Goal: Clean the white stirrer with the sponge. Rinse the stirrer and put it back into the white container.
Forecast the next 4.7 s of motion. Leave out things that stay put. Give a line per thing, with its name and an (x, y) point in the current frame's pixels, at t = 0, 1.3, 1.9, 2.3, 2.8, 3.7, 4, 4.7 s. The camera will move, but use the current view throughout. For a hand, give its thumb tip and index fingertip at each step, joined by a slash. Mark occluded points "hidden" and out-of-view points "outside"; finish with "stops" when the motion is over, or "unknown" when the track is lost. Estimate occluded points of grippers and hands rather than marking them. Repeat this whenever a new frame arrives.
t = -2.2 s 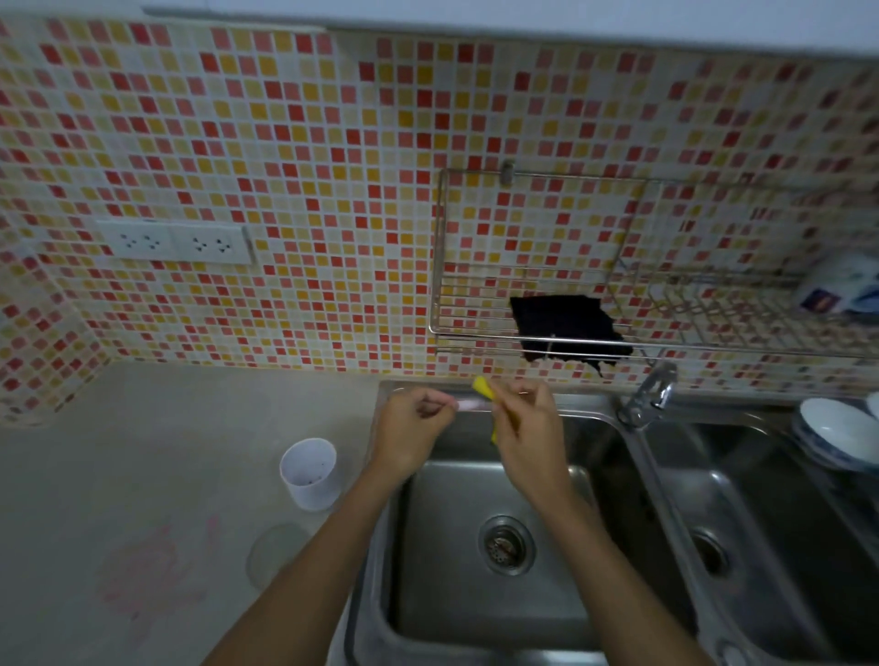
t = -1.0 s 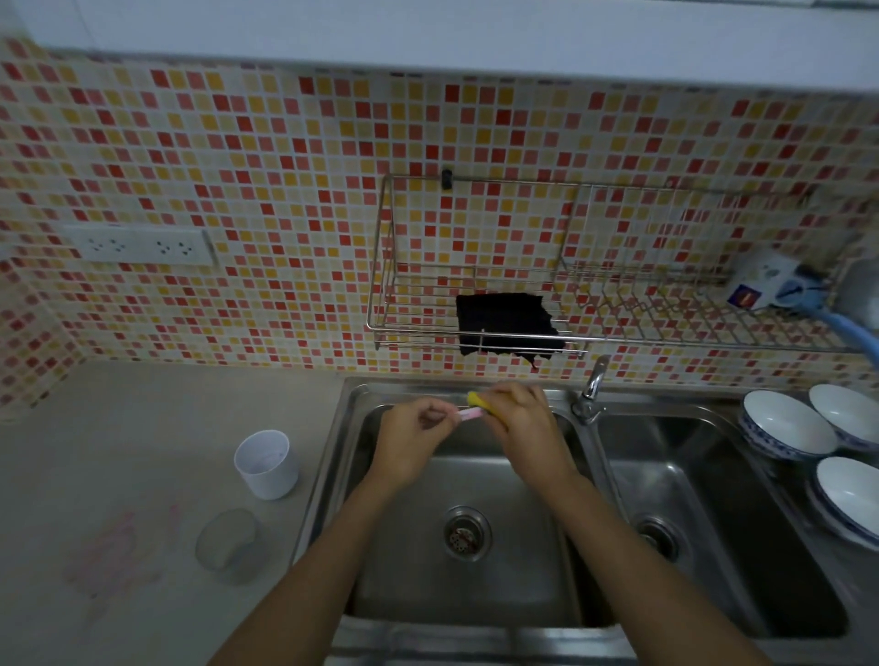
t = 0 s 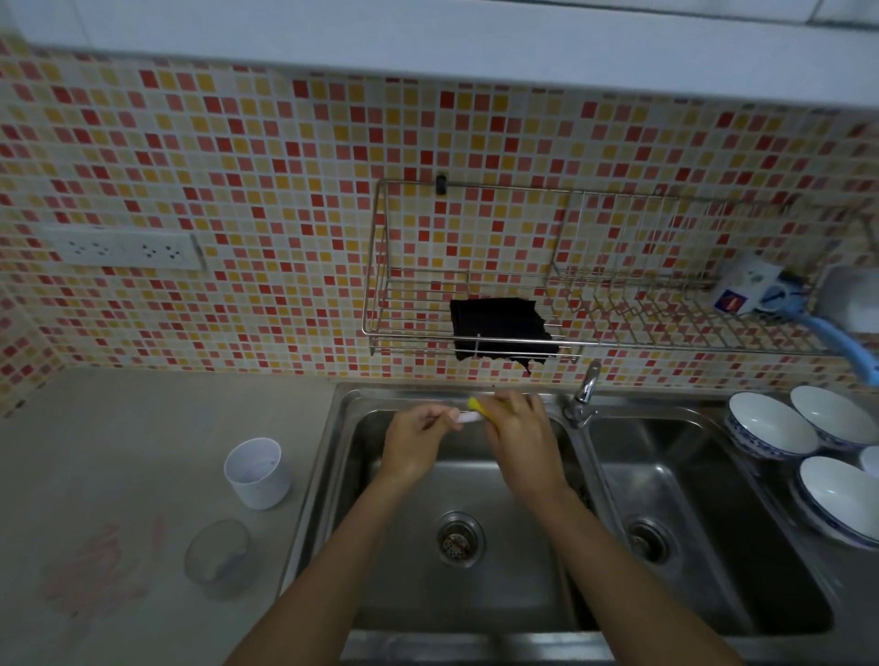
white stirrer: (466, 416) (550, 442) (578, 441) (580, 439) (541, 434) (497, 466) (492, 457) (449, 481)
yellow and green sponge: (478, 406) (600, 445) (573, 427) (617, 476) (574, 469) (577, 440) (605, 455) (522, 502)
left hand: (457, 412)/(464, 415) (533, 430)/(534, 423) (566, 425)/(567, 420) (571, 420)/(571, 414) (533, 420)/(532, 415) (490, 454)/(485, 446) (485, 445)/(480, 441) (443, 471)/(439, 470)
right hand: (493, 428)/(482, 406) (602, 460)/(600, 444) (576, 434)/(576, 411) (624, 463)/(613, 441) (565, 452)/(562, 441) (578, 401)/(566, 412) (613, 419)/(598, 435) (510, 485)/(507, 489)

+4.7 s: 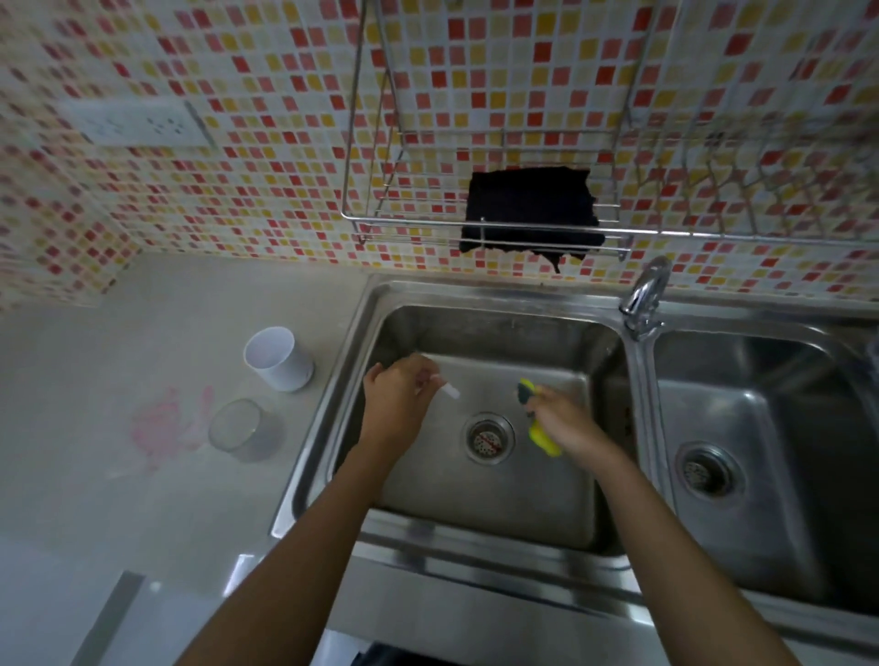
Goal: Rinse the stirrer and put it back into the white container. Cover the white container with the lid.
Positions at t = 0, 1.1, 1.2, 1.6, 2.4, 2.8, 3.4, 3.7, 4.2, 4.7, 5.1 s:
white stirrer: (446, 389) (234, 332) (240, 338) (255, 345) hidden hidden hidden hidden hidden hidden hidden
yellow and green sponge: (537, 417) (442, 203) stops
white cylindrical container: (279, 358) (279, 358) (279, 358) (279, 357) (280, 353) (279, 352) (268, 381) (228, 388) (233, 393) (239, 395) (245, 399)
clear plastic cup: (243, 428) (243, 428) (243, 428) (243, 428) (243, 428) (243, 430) (243, 408) (235, 414) hidden hidden hidden
left hand: (440, 378)/(437, 376) (232, 332)/(235, 329) (239, 339)/(242, 336) (253, 339)/(256, 339) (201, 365)/(204, 334) (256, 465)/(227, 416) (270, 433)/(244, 392) (271, 429)/(248, 386) (256, 422)/(231, 377) (261, 419)/(243, 378) (233, 423)/(226, 378)
right hand: (522, 399)/(520, 402) (332, 309)/(324, 281) (303, 348)/(313, 314) (250, 379)/(281, 336) (266, 379)/(285, 333) (257, 385)/(287, 332) (282, 406)/(257, 348) (228, 409)/(221, 346) (223, 367)/(235, 356) (243, 367)/(244, 367) (243, 364)/(250, 347)

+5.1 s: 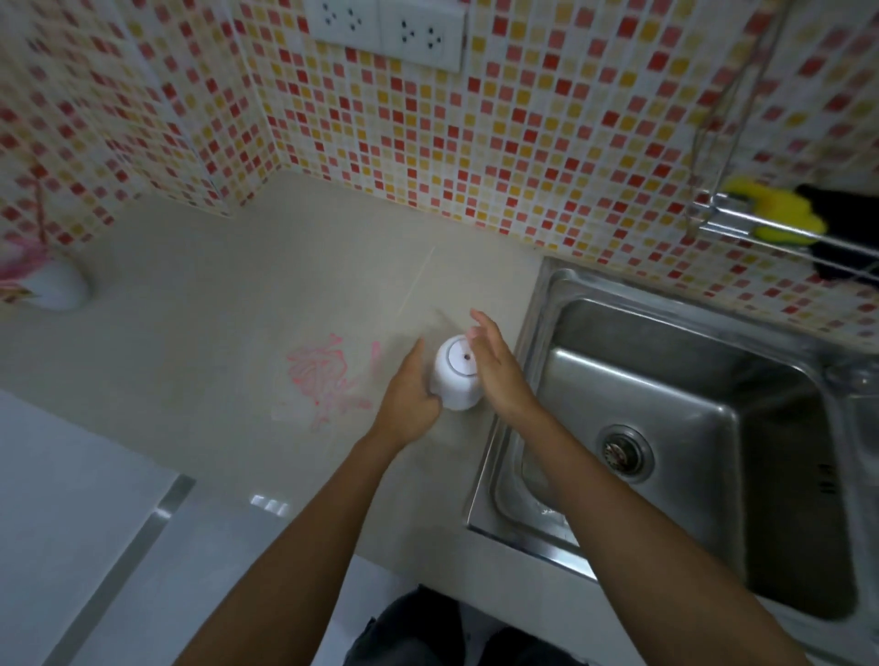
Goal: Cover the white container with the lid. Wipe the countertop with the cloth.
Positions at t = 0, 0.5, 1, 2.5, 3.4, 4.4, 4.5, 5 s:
white cylindrical container: (459, 371) (478, 372) (478, 372) (478, 372) (272, 299) (226, 244) (231, 244) (241, 227)
black cloth: (843, 233) (843, 233) (843, 233) (740, 374) (365, 483) (320, 434) (349, 385) (337, 421)
left hand: (436, 393)/(425, 341) (473, 352)/(459, 313) (740, 308)/(741, 245) (543, 354)/(493, 294) (306, 331)/(261, 279) (257, 274)/(212, 223) (262, 276)/(219, 222) (270, 257)/(232, 205)
right hand: (471, 334)/(468, 314) (525, 353)/(530, 330) (785, 331)/(848, 292) (787, 346)/(821, 325) (304, 487)/(311, 449) (257, 425)/(267, 391) (292, 374)/(298, 345) (281, 404)/(297, 369)

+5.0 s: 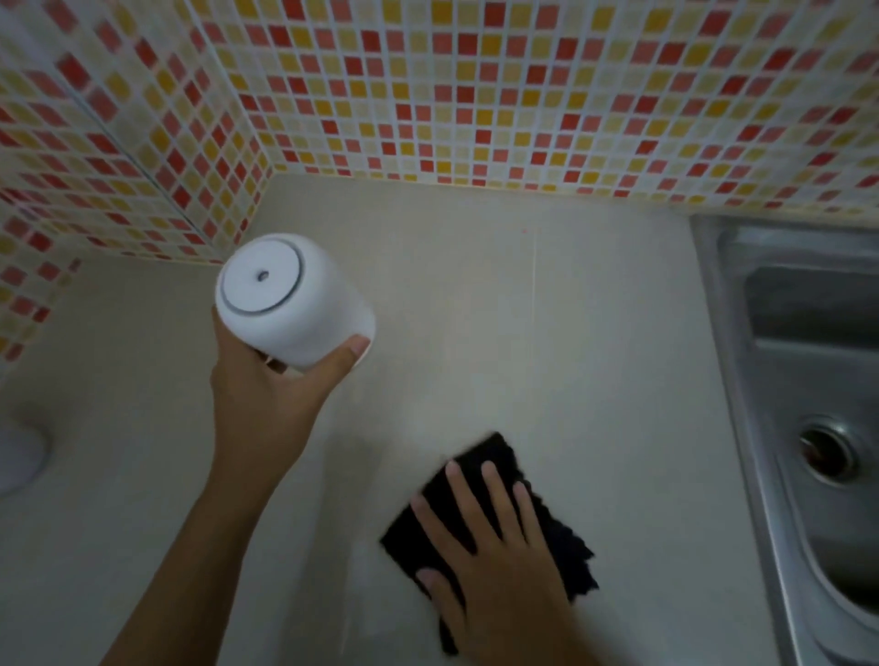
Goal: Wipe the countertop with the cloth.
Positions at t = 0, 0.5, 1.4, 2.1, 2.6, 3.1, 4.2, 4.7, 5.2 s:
white cylindrical container: (293, 302) (351, 306) (375, 257) (396, 278) (424, 322) (456, 321) (517, 320) (513, 332) (577, 391)
black cloth: (488, 540) (588, 271) (432, 572) (605, 459) (660, 609) (593, 295) (662, 545) (593, 529) (700, 533)
left hand: (359, 343)/(261, 263) (396, 350)/(317, 272) (418, 296)/(328, 228) (435, 310)/(347, 247) (467, 366)/(383, 289) (491, 363)/(418, 283) (557, 364)/(476, 291) (555, 376)/(470, 297) (619, 441)/(543, 352)
right hand: (423, 564)/(422, 493) (550, 259)/(560, 230) (363, 642)/(348, 560) (542, 482)/(543, 422) (576, 596)/(596, 520) (543, 288)/(568, 257) (589, 563)/(599, 486) (530, 549)/(539, 477) (647, 506)/(665, 456)

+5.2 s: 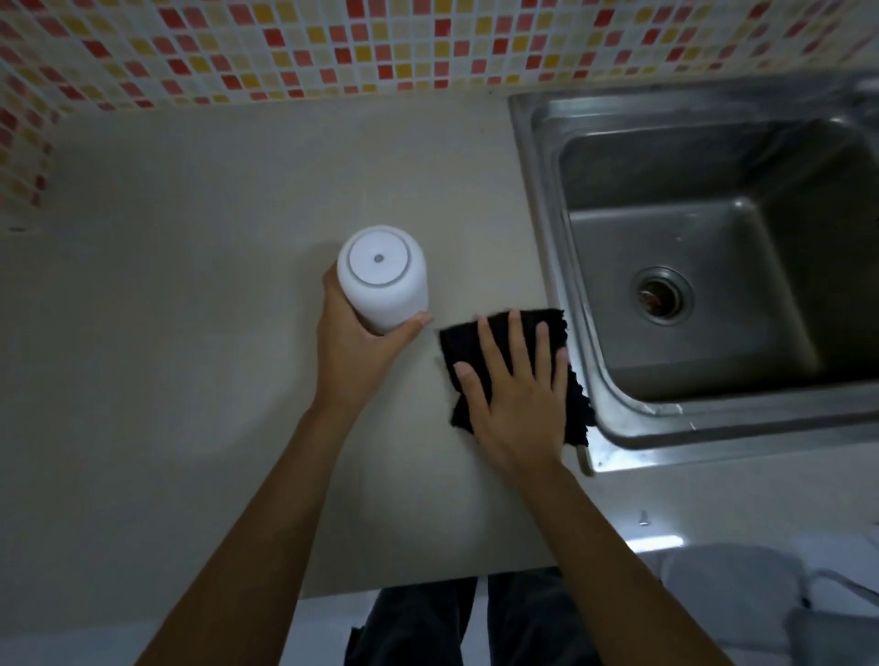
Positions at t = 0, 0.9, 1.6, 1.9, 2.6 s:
black cloth: (516, 376) (593, 337) outside outside outside
left hand: (428, 315)/(354, 251) (542, 285)/(541, 285) outside outside outside
right hand: (466, 364)/(486, 322) (649, 302)/(640, 296) outside outside outside

